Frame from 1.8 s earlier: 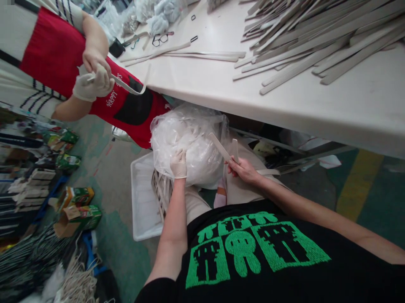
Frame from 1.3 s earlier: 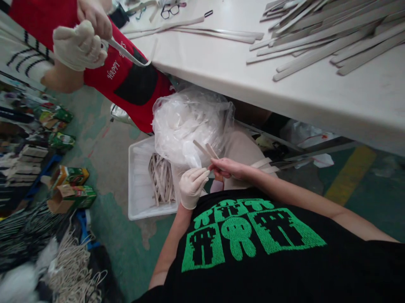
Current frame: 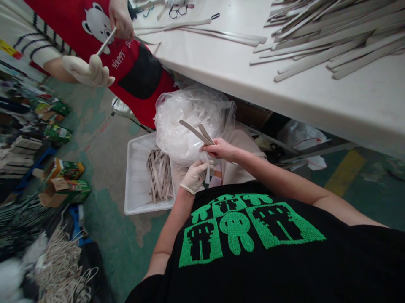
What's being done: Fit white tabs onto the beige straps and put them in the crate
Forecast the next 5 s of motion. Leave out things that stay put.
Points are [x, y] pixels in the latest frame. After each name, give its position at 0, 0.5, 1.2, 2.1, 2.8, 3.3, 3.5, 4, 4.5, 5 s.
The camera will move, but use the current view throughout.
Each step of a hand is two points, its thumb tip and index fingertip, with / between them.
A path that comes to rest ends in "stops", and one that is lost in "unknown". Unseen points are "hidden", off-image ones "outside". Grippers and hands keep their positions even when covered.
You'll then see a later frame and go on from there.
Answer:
beige strap: [197, 135] [199, 138] [240, 155] [230, 161] [217, 164] [161, 198] [162, 194] [172, 186] [189, 182] [195, 183]
beige strap: [207, 136] [207, 139] [250, 159] [239, 164] [236, 166] [192, 180] [184, 183] [188, 176] [202, 171] [210, 173]
translucent white sleeve tab: [208, 167] [216, 165] [213, 154] [212, 148] [208, 160] [52, 272] [100, 234] [160, 188] [166, 186] [172, 189]
left hand: [210, 163]/[211, 162] [221, 172]/[225, 172] [213, 150]/[215, 151] [217, 150]/[217, 152] [214, 164]/[216, 161] [148, 204]/[148, 199] [164, 195]/[167, 191] [175, 186]/[179, 182] [175, 186]/[184, 178] [189, 185]/[201, 180]
right hand: [203, 150]/[200, 153] [204, 150]/[202, 153] [243, 166]/[245, 174] [236, 174]/[240, 181] [228, 173]/[235, 180] [189, 187]/[201, 192] [180, 189]/[193, 191] [187, 182]/[200, 184] [195, 180]/[209, 183] [203, 181]/[217, 183]

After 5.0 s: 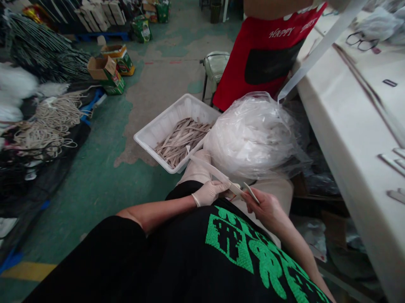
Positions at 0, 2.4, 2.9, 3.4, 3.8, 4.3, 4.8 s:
beige strap: [230, 185] hidden hidden [246, 214] [268, 191] [260, 177] [278, 185]
beige strap: [252, 194] hidden hidden [312, 225] [296, 181] [297, 186] [338, 191]
translucent white sleeve tab: [209, 168] hidden hidden [235, 195] [266, 200] [255, 180] [263, 188]

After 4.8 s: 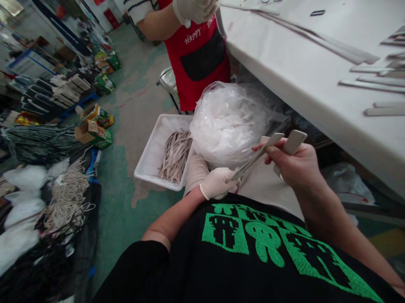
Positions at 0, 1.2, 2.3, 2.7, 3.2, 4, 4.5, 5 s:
beige strap: [254, 160] [146, 124] hidden hidden hidden hidden hidden hidden
beige strap: [292, 145] [268, 166] [245, 162] [246, 138] [247, 127] [249, 174] [238, 172] [195, 178]
translucent white sleeve tab: [244, 169] [145, 122] hidden hidden hidden hidden hidden hidden
translucent white sleeve tab: hidden hidden [231, 154] [233, 163] [236, 163] [243, 161] [219, 156] [109, 166]
left hand: [240, 180]/[239, 183] [150, 134]/[145, 131] [229, 167]/[228, 166] [235, 177]/[234, 172] [244, 180]/[241, 180] [247, 159]/[243, 162] [221, 158]/[219, 156] [164, 164]/[173, 162]
right hand: [262, 147]/[260, 151] [263, 163]/[257, 163] [233, 159]/[230, 169] [234, 140]/[233, 143] [236, 130]/[234, 133] [234, 176]/[237, 184] [241, 182]/[241, 187] [209, 184]/[214, 191]

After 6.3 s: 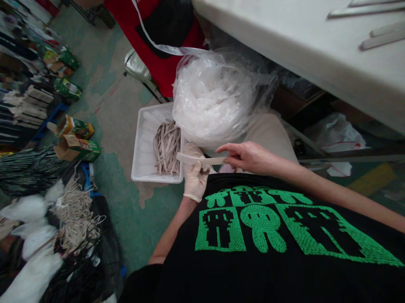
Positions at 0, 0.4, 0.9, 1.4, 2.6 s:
beige strap: [214, 161] [220, 160] [239, 158] [224, 155] [248, 150]
translucent white sleeve tab: [193, 160] [199, 158] [212, 154] [212, 152] [248, 163]
left hand: [202, 159]/[201, 163] [214, 159]/[213, 159] [208, 155]/[209, 153] [230, 156]/[235, 158] [236, 156]/[234, 148]
right hand: [221, 161]/[212, 155] [231, 161]/[220, 155] [293, 188]/[262, 169] [240, 157]/[233, 160] [257, 120]/[240, 125]

